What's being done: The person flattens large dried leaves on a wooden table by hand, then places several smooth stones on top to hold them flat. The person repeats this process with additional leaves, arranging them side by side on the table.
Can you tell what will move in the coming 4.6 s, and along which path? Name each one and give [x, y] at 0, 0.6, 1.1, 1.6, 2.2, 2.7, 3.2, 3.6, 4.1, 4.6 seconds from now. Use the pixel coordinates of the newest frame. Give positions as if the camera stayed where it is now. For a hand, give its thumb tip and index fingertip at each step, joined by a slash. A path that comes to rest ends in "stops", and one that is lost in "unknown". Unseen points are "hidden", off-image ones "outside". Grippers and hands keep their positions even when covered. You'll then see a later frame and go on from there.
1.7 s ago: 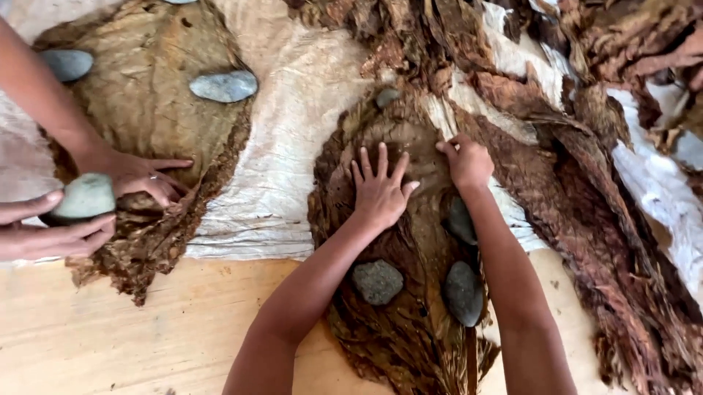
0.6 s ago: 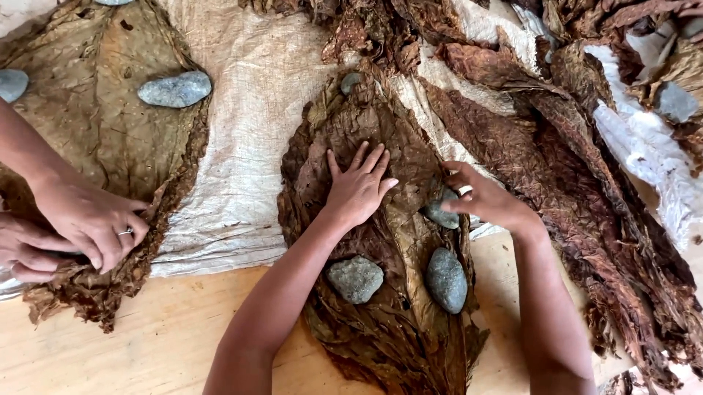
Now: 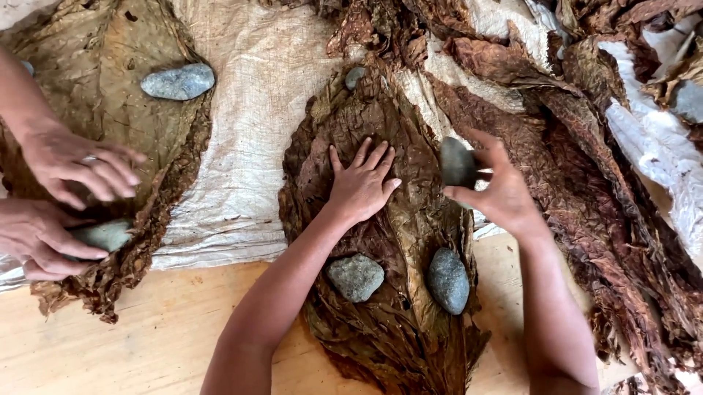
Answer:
oblong grey-green stone: [457, 165] [444, 166] [409, 175] [432, 173] [416, 172] [419, 178] stops
small oval grey stone: [355, 77] [355, 77] [355, 77] [355, 77] [355, 77] [355, 77] [355, 77] [382, 116] [363, 101] [366, 97]
left hand: [400, 178]/[393, 152] [390, 164]/[390, 145] [379, 170]/[387, 148] [379, 170]/[385, 144] [387, 168]/[381, 141] [385, 170]/[382, 147] [383, 171]/[380, 149] [383, 169]/[370, 144] [384, 167]/[356, 143] [380, 172]/[355, 139]
right hand: [439, 195]/[463, 133] [444, 162]/[451, 135] [389, 191]/[417, 144] [425, 171]/[440, 140] [404, 199]/[417, 159] [410, 85]/[411, 80] [389, 81]/[382, 66] [374, 135]/[384, 99] [357, 116]/[360, 85] [390, 125]/[388, 111]

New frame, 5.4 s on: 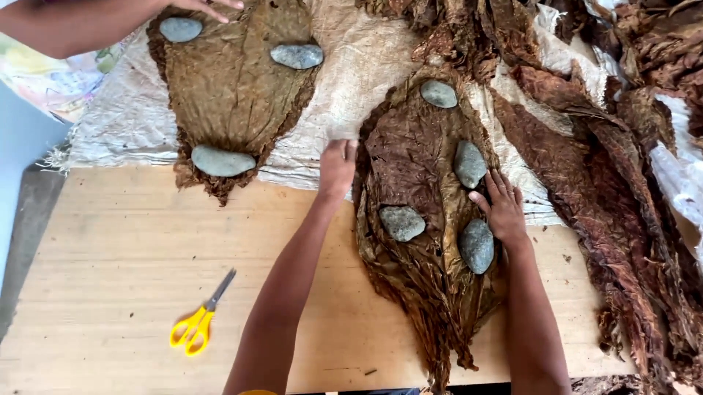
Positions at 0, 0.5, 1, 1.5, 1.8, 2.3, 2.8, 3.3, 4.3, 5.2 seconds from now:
left hand: [356, 143]/[357, 144] [380, 160]/[379, 157] [375, 156]/[374, 142] [365, 156]/[367, 146] [364, 158]/[367, 151] [364, 159]/[369, 152] [361, 159]/[365, 149] [386, 161]/[390, 151] [366, 188]/[365, 159] [366, 186]/[369, 156]
right hand: [470, 195]/[485, 173] [468, 195]/[487, 175] [465, 194]/[483, 174] [449, 174]/[453, 157] [377, 141]/[392, 116] [371, 170]/[387, 141] [374, 146]/[395, 117] [394, 127]/[403, 108] [380, 133]/[391, 116] [380, 178]/[390, 153]

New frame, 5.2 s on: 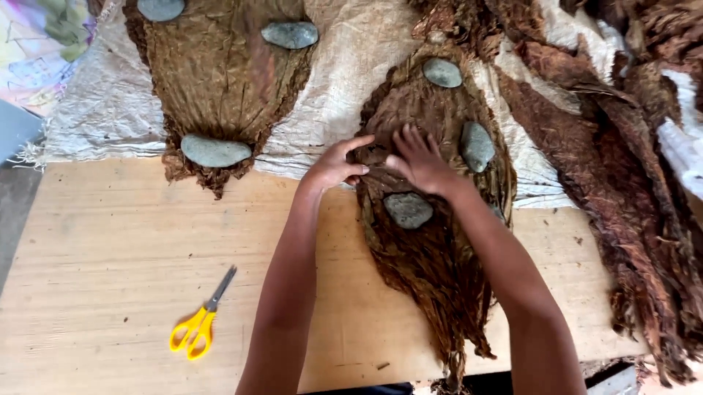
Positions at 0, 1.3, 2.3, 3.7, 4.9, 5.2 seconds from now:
broad brown and olive dried leaf: [434, 195] [470, 203] stops
large reddish-brown dried leaf: hidden [639, 194] outside [449, 194] [531, 143] [428, 185]
left hand: [368, 170]/[370, 138] [422, 190]/[414, 170] [423, 195]/[417, 171] [484, 249]/[473, 229] [406, 207]/[408, 178] [381, 180]/[393, 178]
right hand: [384, 161]/[392, 134] [603, 209]/[613, 210] outside [619, 232]/[637, 205] [612, 124]/[622, 111] [444, 303]/[422, 275]

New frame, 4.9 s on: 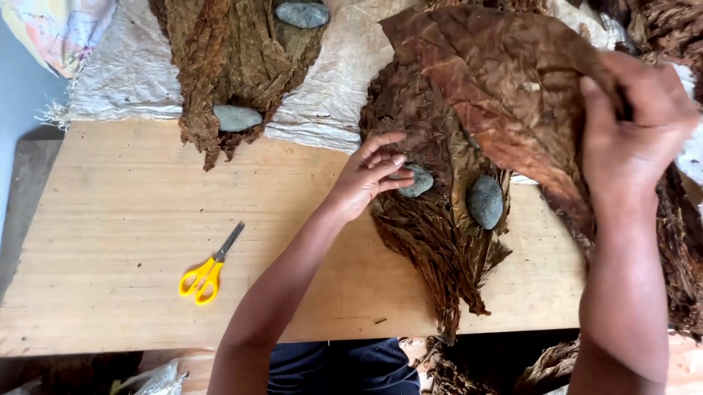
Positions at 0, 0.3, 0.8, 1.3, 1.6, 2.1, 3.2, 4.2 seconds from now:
large reddish-brown dried leaf: [516, 99] [422, 144] [407, 179] [414, 174] [418, 166] [399, 170] [455, 300] [458, 284]
left hand: [401, 164]/[404, 139] [379, 140]/[391, 146] [402, 190]/[394, 156] [383, 198]/[383, 159] [381, 155]/[379, 142] [385, 156]/[367, 137] [419, 345]/[403, 308] [414, 310]/[404, 264]
right hand: [588, 78]/[596, 62] [432, 248]/[413, 224] [415, 175]/[436, 148] [445, 173]/[448, 159] [455, 157]/[459, 151] [412, 206]/[434, 191] [550, 336]/[562, 325] [553, 275]/[553, 275]

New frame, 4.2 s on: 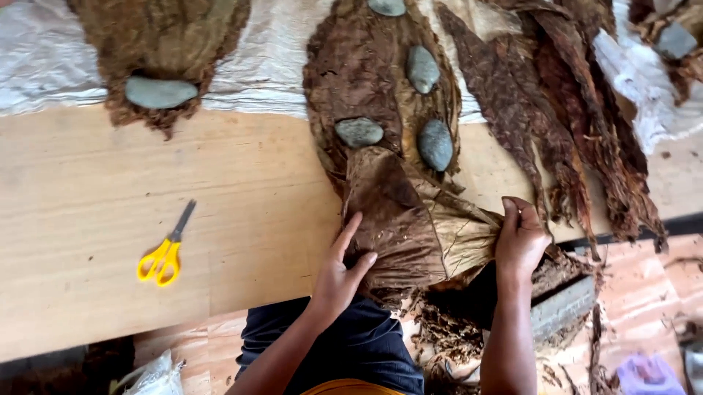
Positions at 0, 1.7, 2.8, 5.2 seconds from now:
large reddish-brown dried leaf: [417, 225] [429, 256] [476, 299] hidden
left hand: [376, 253]/[362, 213] [373, 240]/[382, 232] [420, 272]/[433, 264] unknown

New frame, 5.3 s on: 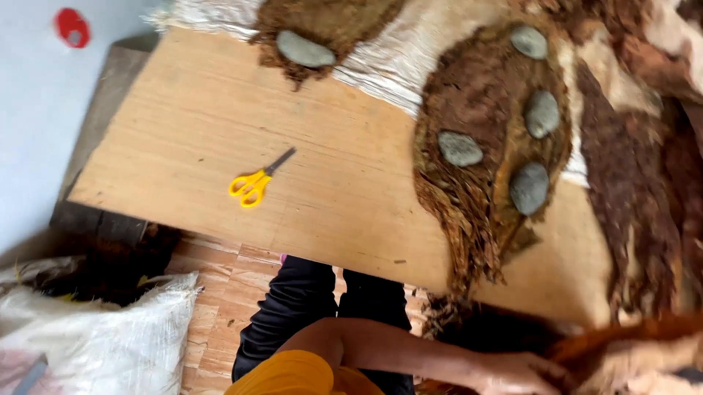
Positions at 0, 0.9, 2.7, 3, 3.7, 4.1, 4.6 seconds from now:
large reddish-brown dried leaf: [626, 357] [481, 175] [632, 123] [597, 98] [521, 136] [501, 137] [511, 131]
left hand: outside [527, 141]/[518, 99] [552, 174]/[552, 111] outside [481, 140]/[489, 121] [445, 115]/[451, 100] [477, 138]/[458, 109]
right hand: [486, 248]/[491, 252] [446, 291]/[453, 298] unknown

